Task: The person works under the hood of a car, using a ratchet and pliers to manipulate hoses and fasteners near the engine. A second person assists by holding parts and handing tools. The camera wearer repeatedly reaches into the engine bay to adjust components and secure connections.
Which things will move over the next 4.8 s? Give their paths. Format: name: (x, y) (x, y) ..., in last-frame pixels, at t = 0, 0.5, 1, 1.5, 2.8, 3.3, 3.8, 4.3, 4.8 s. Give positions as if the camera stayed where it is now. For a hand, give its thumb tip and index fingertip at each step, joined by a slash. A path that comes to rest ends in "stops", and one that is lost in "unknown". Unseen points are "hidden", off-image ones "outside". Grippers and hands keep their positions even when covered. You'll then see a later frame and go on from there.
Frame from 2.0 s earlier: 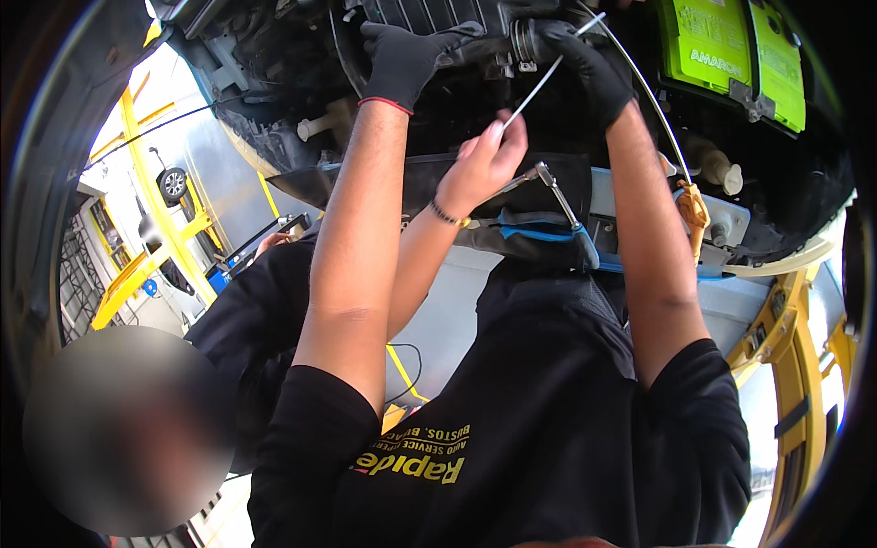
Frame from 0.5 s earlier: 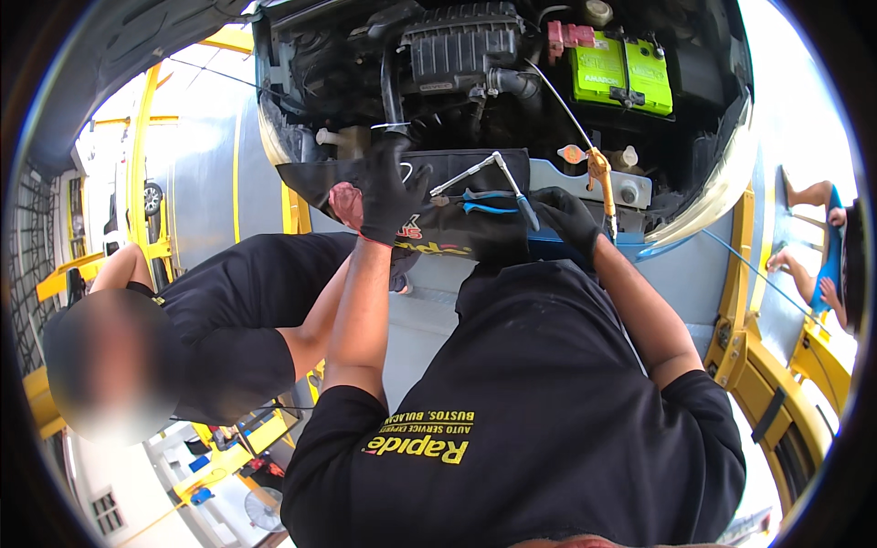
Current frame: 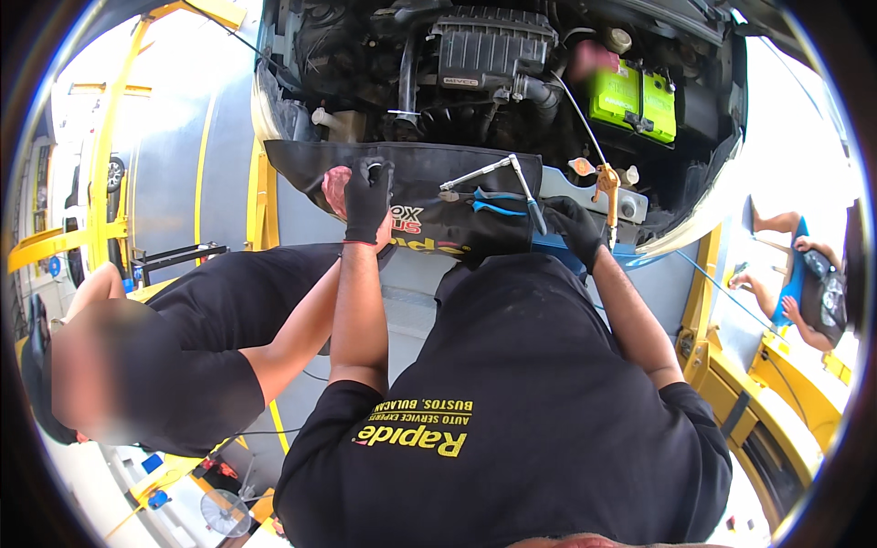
white zip tie: (373, 169) (439, 185) (493, 187) (506, 171) (522, 100) (533, 120) (522, 192) hidden hidden
left hand: (391, 170)/(380, 164) (412, 149)/(414, 142) (467, 143)/(467, 140) (501, 111)/(502, 90) (461, 139)/(457, 136) (465, 141)/(460, 137) (491, 178)/(489, 162) (535, 93)/(531, 80) (534, 60)/(525, 56)
right hand: (545, 212)/(542, 208) (434, 186)/(431, 164) (510, 190)/(507, 182) (534, 172)/(534, 162) (558, 118)/(555, 105) (549, 135)/(548, 126) (511, 181)/(518, 168) (541, 93)/(547, 72) (528, 60)/(542, 31)

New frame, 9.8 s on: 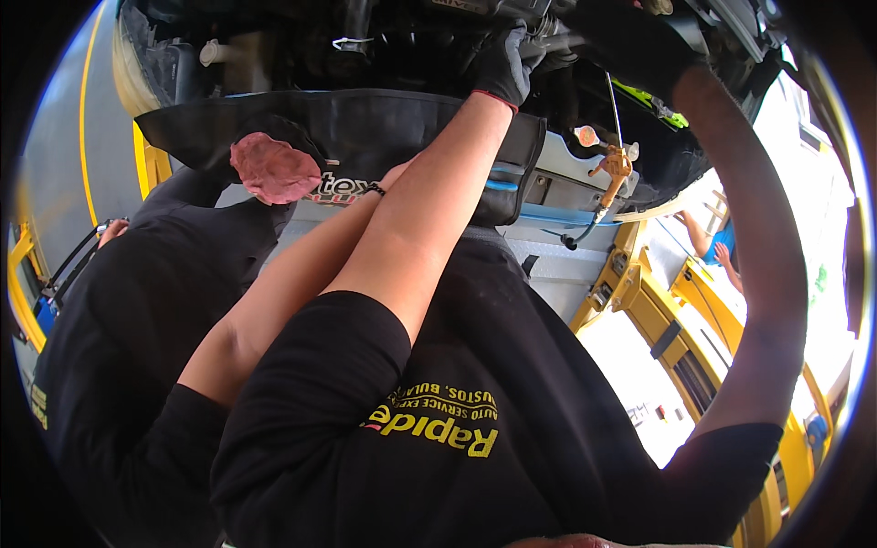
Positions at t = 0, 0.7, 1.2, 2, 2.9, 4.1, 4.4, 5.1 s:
blue-handled ratchet with socket extension: (562, 42) (556, 29) (557, 30) (547, 32) (552, 43) (558, 32) stops
right hand: (588, 39)/(583, 21) (591, 18)/(593, 10) (602, 41)/(584, 16) (589, 34)/(569, 8) (593, 35)/(566, 7) (587, 24)/(584, 11) (574, 19)/(575, 10) (580, 12)/outside

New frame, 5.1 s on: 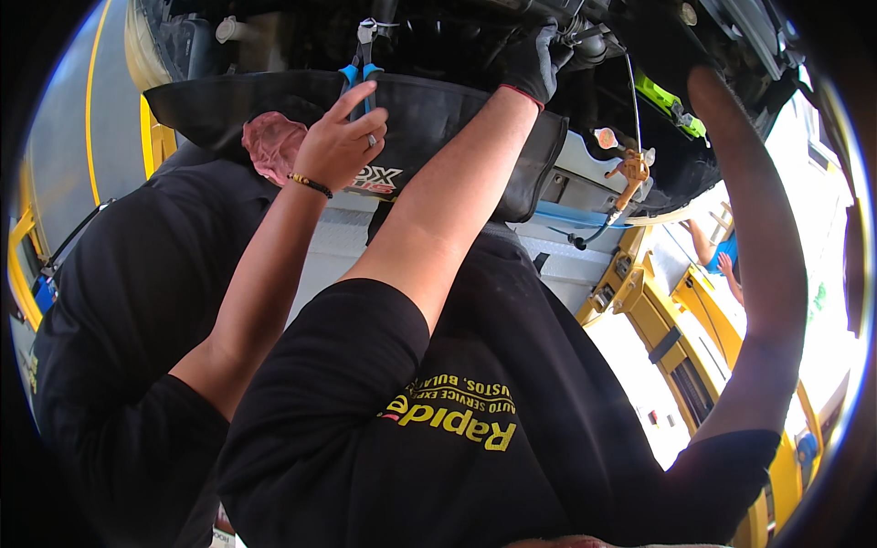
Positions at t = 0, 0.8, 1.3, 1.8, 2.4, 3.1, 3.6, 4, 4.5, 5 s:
white zip tie: hidden hidden (606, 21) (583, 153) (520, 105) (530, 128) (560, 16) outside hidden hidden
blue-handled ratchet with socket extension: (586, 34) (585, 38) (606, 40) (557, 168) (495, 106) (516, 134) stops
left hand: (546, 25)/(555, 23) (552, 21)/(567, 24) (537, 23)/(542, 20) (514, 60)/(508, 53) (445, 132)/(443, 114) (523, 33)/(516, 54) outside outside outside outside
right hand: (616, 21)/(611, 5) (613, 31)/(615, 18) (633, 33)/(629, 28) (568, 160)/(559, 149) (521, 116)/(528, 97) (588, 92)/(585, 76) (586, 10)/(573, 18) (588, 15)/(582, 22) (593, 24)/(588, 29) (594, 20)/(592, 24)

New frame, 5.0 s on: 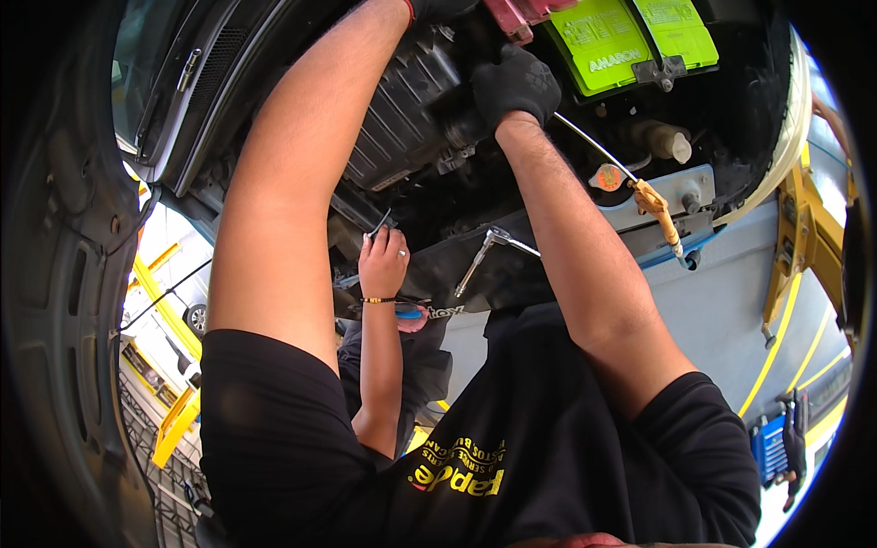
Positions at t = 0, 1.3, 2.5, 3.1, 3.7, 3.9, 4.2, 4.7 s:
white zip tie: hidden (322, 46) (531, 272) (519, 283) stops
left hand: outside (441, 12)/(444, 8) (538, 247)/(529, 225) (520, 258)/(508, 244) stops
right hand: (483, 69)/(494, 64) (536, 112)/(531, 85) (492, 10)/(486, 9) outside stops

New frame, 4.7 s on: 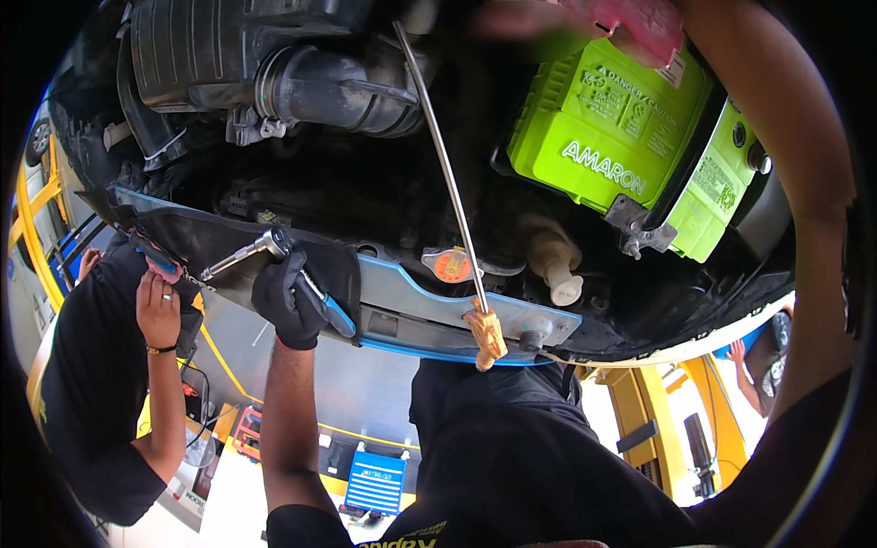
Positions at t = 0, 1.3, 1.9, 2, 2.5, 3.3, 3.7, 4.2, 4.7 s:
left hand: (300, 280)/(294, 255) (298, 279)/(292, 254) (300, 278)/(296, 250) (300, 279)/(296, 252) (302, 279)/(296, 254) (310, 281)/(308, 256) (303, 276)/(303, 250) (305, 269)/(305, 248) (312, 264)/(316, 242)
right hand: (570, 4)/outside (535, 12)/(532, 5) (541, 7)/(540, 2) (534, 8)/(534, 2) (537, 5)/outside outside outside (589, 49)/outside (356, 44)/outside

